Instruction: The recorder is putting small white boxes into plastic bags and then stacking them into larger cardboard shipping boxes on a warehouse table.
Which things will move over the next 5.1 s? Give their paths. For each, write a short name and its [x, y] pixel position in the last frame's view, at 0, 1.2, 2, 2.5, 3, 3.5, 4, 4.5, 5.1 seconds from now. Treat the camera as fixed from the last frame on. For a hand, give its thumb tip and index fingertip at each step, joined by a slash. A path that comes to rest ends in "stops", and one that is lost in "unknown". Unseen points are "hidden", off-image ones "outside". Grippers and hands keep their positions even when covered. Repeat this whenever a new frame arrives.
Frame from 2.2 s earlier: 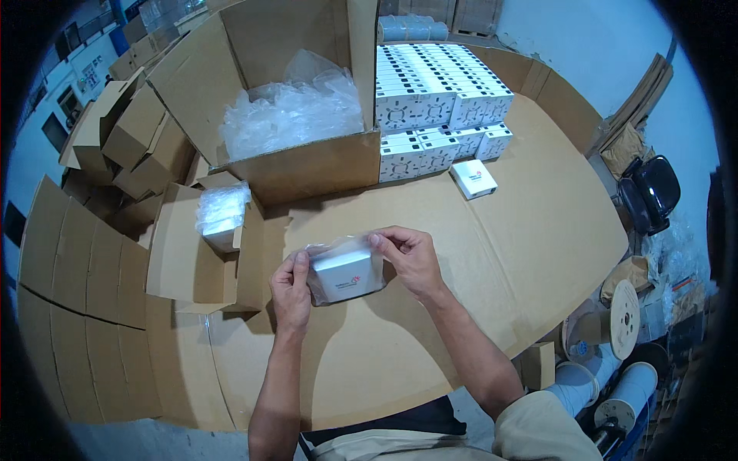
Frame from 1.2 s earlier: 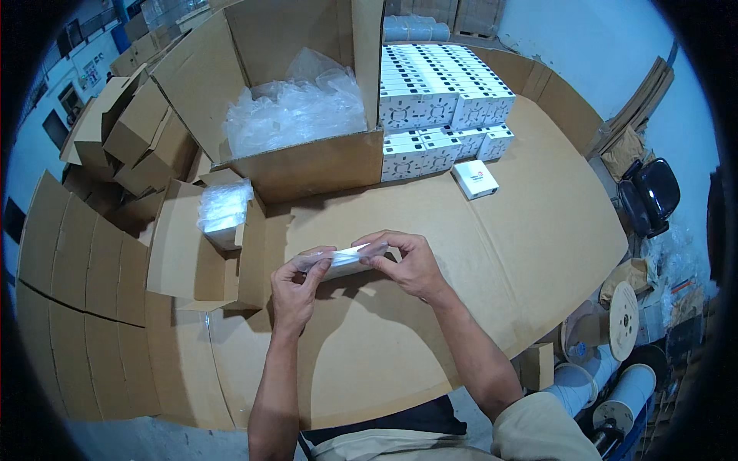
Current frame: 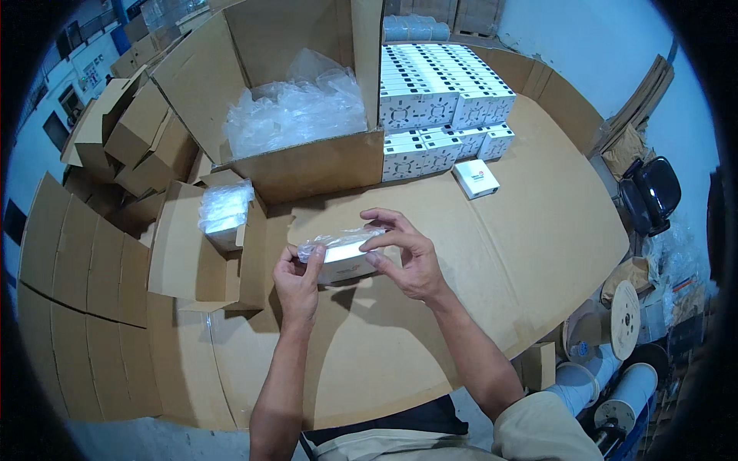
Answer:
small white box in a clear plastic bag: [344, 258] [359, 257] [345, 260] [319, 227] [214, 233] [228, 229] [224, 233] [229, 238] [222, 241]
left hand: [318, 244]/[310, 259] [346, 271]/[348, 261] [344, 264]/[337, 246] [331, 340]/[311, 308] [311, 356]/[305, 341] stops
right hand: [369, 257]/[366, 237] [365, 259]/[359, 244] [364, 262]/[358, 244] [357, 237]/[354, 219] [251, 229]/[245, 210] [261, 225]/[255, 204] [254, 230]/[247, 216] [250, 237]/[249, 228] [295, 241]/[284, 207]

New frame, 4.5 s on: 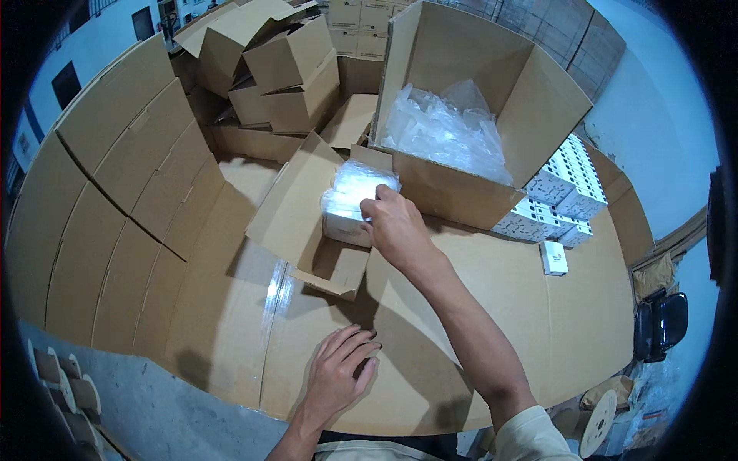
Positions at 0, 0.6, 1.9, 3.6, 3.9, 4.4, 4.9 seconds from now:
small white box with a red logo: [560, 228] [560, 228] [567, 207] [461, 264] [456, 253] [450, 260] [462, 262]
left hand: [373, 361]/[375, 347] [369, 363]/[375, 343] [426, 265]/[433, 251] [434, 248]/[436, 246] [434, 260]/[430, 236] [421, 271]/[423, 245] [435, 251]/[425, 222]
right hand: [367, 226]/[369, 217] [420, 252]/[422, 217] [575, 214]/[581, 198] [472, 280]/[476, 261] [461, 276]/[473, 263] [457, 280]/[470, 258] [465, 292]/[478, 267]

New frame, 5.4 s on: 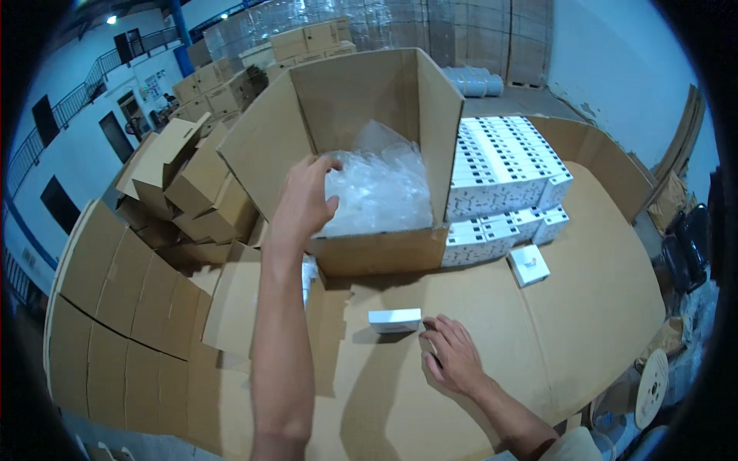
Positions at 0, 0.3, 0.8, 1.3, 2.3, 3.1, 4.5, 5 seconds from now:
clear plastic bag: hidden hidden [325, 152] [371, 304] [389, 358] [387, 371] [390, 374] [396, 370]
left hand: [332, 194]/[333, 167] [311, 210]/[324, 186] [315, 158]/[315, 148] [353, 317]/[355, 307] [362, 352]/[365, 346] [354, 351]/[363, 360] [358, 347]/[364, 354] [400, 369]/[380, 356]
right hand: [428, 356]/[426, 335] [427, 362]/[424, 342] [424, 360]/[423, 341] [452, 346]/[450, 339] [423, 369]/[431, 370] [409, 366]/[411, 366] [418, 348]/[415, 356] [443, 326]/[433, 328]

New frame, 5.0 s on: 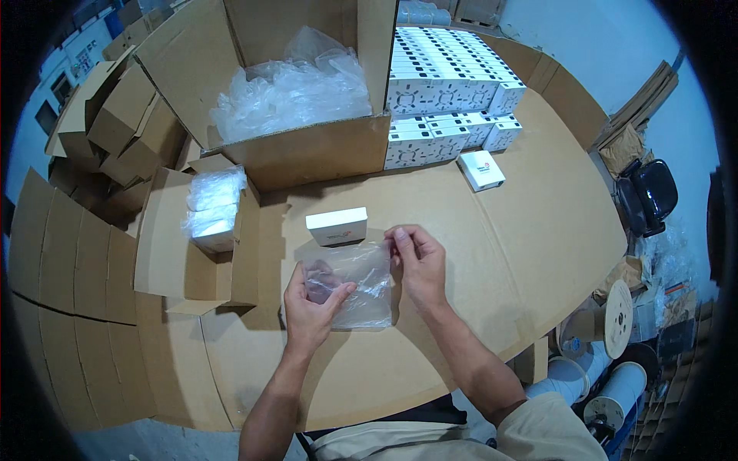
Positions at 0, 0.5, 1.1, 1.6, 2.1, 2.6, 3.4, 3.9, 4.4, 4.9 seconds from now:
small white box with a red logo: [337, 226] [337, 226] [337, 226] [337, 226] [336, 227] [357, 227] [356, 227] [344, 225] stops
clear plastic bag: [349, 287] [343, 284] [343, 286] [336, 282] [340, 280] [340, 281] [338, 280] [334, 280] [331, 277] [337, 273]
right hand: [396, 230]/[384, 235] [366, 256]/[365, 244] [363, 268]/[360, 258] [348, 277]/[348, 268] [370, 236]/[356, 210] [379, 232]/[372, 212] [381, 238]/[369, 212] [351, 262]/[347, 240] [342, 280]/[338, 262] [356, 250]/[347, 235]

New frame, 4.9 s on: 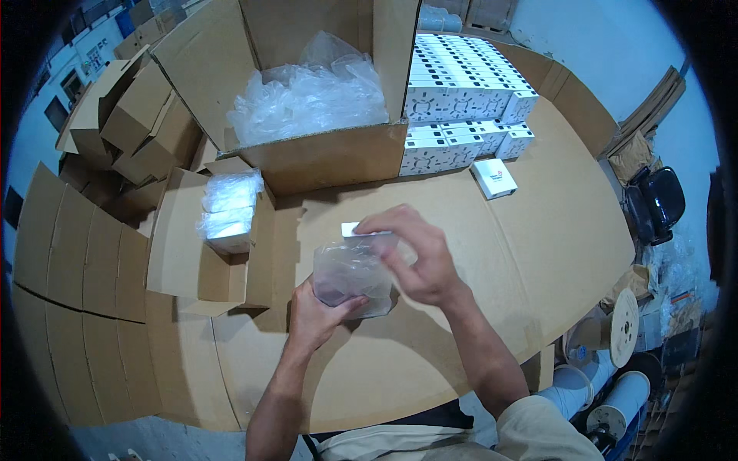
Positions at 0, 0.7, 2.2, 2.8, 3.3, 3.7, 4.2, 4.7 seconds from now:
small white box with a red logo: [360, 232] [393, 206] [357, 249] [336, 263] [342, 272] [343, 262] [350, 271] [356, 269]
clear plastic bag: [353, 278] [354, 279] [356, 287] [343, 284] [343, 271] [342, 257] [348, 267] [354, 263]
left hand: [364, 299]/[345, 276] [366, 297]/[343, 275] [365, 292]/[345, 266] [318, 262]/[314, 256] [293, 258]/[294, 255] [291, 254]/[295, 249] [335, 271]/[333, 260] [329, 260]/[322, 269]
right hand: [374, 255]/[365, 240] [408, 221]/[412, 203] [380, 237]/[387, 225] [369, 252]/[373, 247] [374, 247]/[372, 245] [373, 242]/[374, 230] [366, 268]/[358, 260] [375, 255]/[383, 257]

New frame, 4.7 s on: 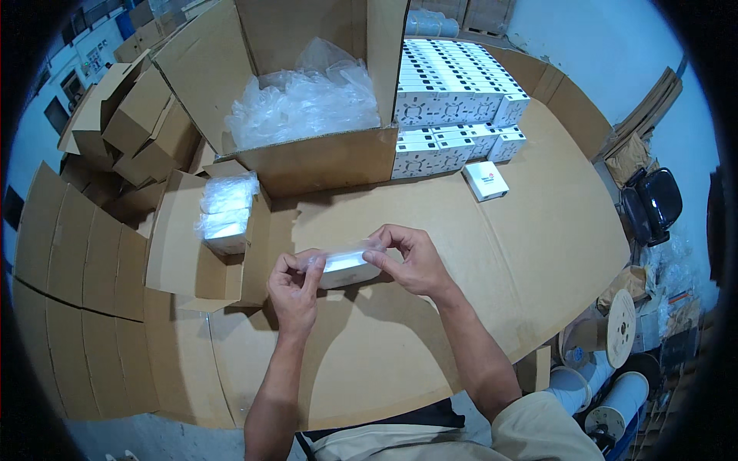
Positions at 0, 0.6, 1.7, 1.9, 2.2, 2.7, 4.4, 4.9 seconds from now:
small white box with a red logo: [347, 269] [347, 268] [350, 264] [323, 238] [232, 221] [226, 237] [224, 248] [224, 248]
clear plastic bag: [346, 263] [343, 263] [347, 263] [319, 236] [227, 220] [222, 236] [221, 245] [221, 245]
left hand: [321, 260]/[315, 269] [319, 256]/[307, 252] [336, 283]/[316, 253] [324, 326]/[307, 295] [321, 350]/[311, 326] [320, 349]/[311, 327] [331, 304]/[323, 276] [331, 296]/[325, 268]
right hand: [366, 256]/[374, 257] [359, 276]/[352, 255] [374, 264]/[370, 249] [358, 242]/[354, 225] [268, 230]/[265, 213] [252, 239]/[236, 221] outside/[429, 439] outside

